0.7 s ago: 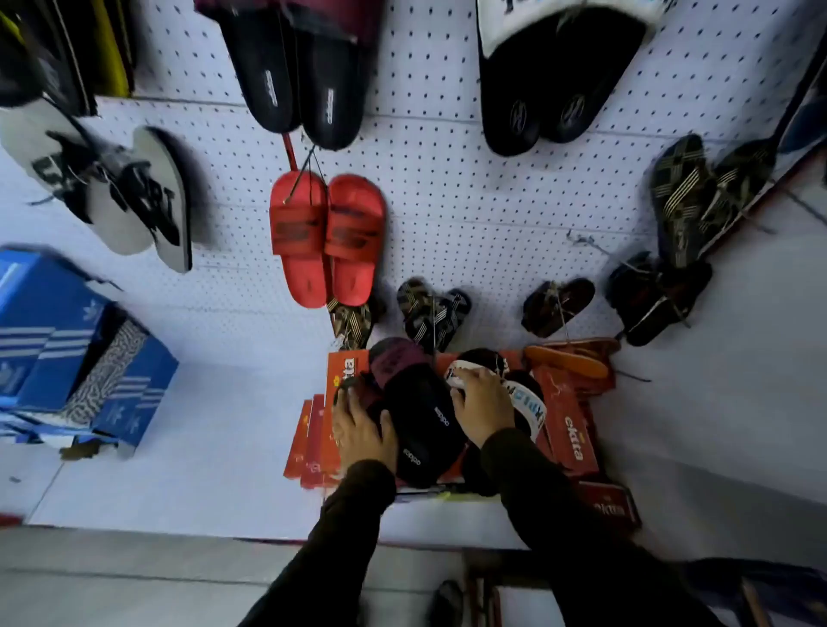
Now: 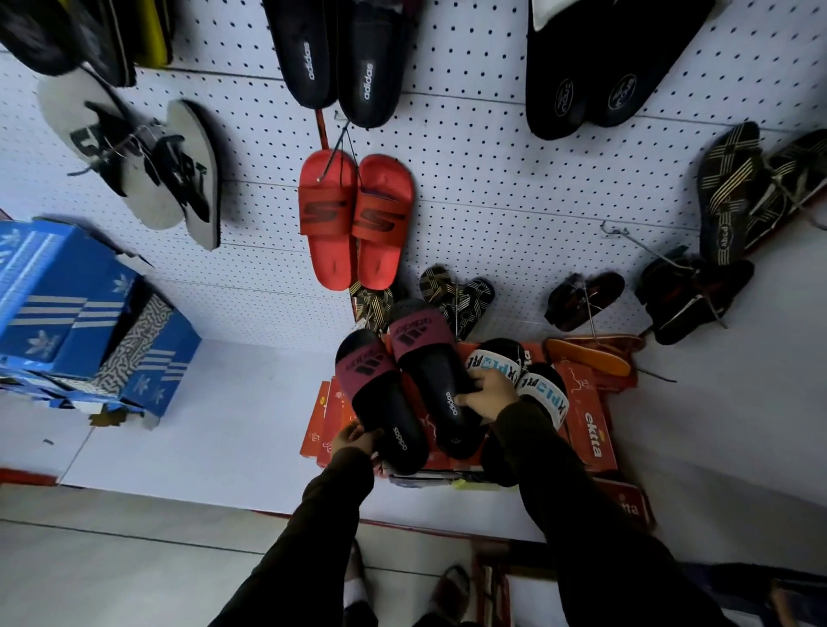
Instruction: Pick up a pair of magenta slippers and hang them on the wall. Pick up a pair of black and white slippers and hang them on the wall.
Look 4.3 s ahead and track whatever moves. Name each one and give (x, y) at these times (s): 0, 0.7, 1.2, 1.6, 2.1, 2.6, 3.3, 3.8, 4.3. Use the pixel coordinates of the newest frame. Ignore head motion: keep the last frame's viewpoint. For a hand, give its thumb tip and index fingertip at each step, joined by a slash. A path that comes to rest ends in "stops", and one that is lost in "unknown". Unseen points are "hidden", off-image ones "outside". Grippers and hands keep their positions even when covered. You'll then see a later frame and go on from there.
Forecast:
pair of magenta and black Adidas slippers: (407, 385) (351, 198) outside outside outside stops
pair of black and white Explore slippers: (519, 394) (519, 394) (519, 394) (519, 394) (519, 394) (488, 398) (504, 406) (519, 364) (585, 231)
left hand: (382, 437)/(369, 424) (290, 268)/(268, 234) (185, 31)/outside (224, 63)/(198, 16) (240, 129)/(222, 90) (397, 329)/(398, 311) (467, 424)/(451, 418) (471, 410)/(459, 397) (516, 300)/(495, 277)
right hand: (456, 403)/(463, 381) (411, 265)/(435, 232) (384, 47)/outside (371, 90)/(401, 56) (379, 161)/(401, 141) (491, 346)/(504, 335) (522, 461)/(528, 445) (548, 436)/(559, 413) (617, 329)/(639, 296)

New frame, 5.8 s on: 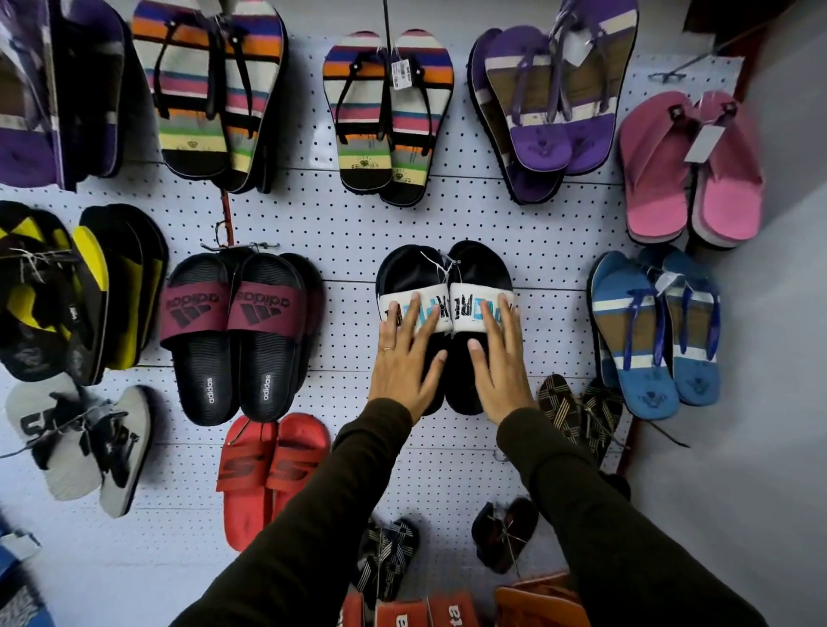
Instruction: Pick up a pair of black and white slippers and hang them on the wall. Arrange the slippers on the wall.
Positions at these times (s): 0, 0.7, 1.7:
pair of black and white Explore slippers: (445, 323) (430, 320) (413, 320)
left hand: (439, 349)/(430, 304) (402, 341)/(398, 302) (213, 354)/(206, 316)
right hand: (477, 339)/(487, 302) (461, 334)/(471, 305) (253, 357)/(261, 317)

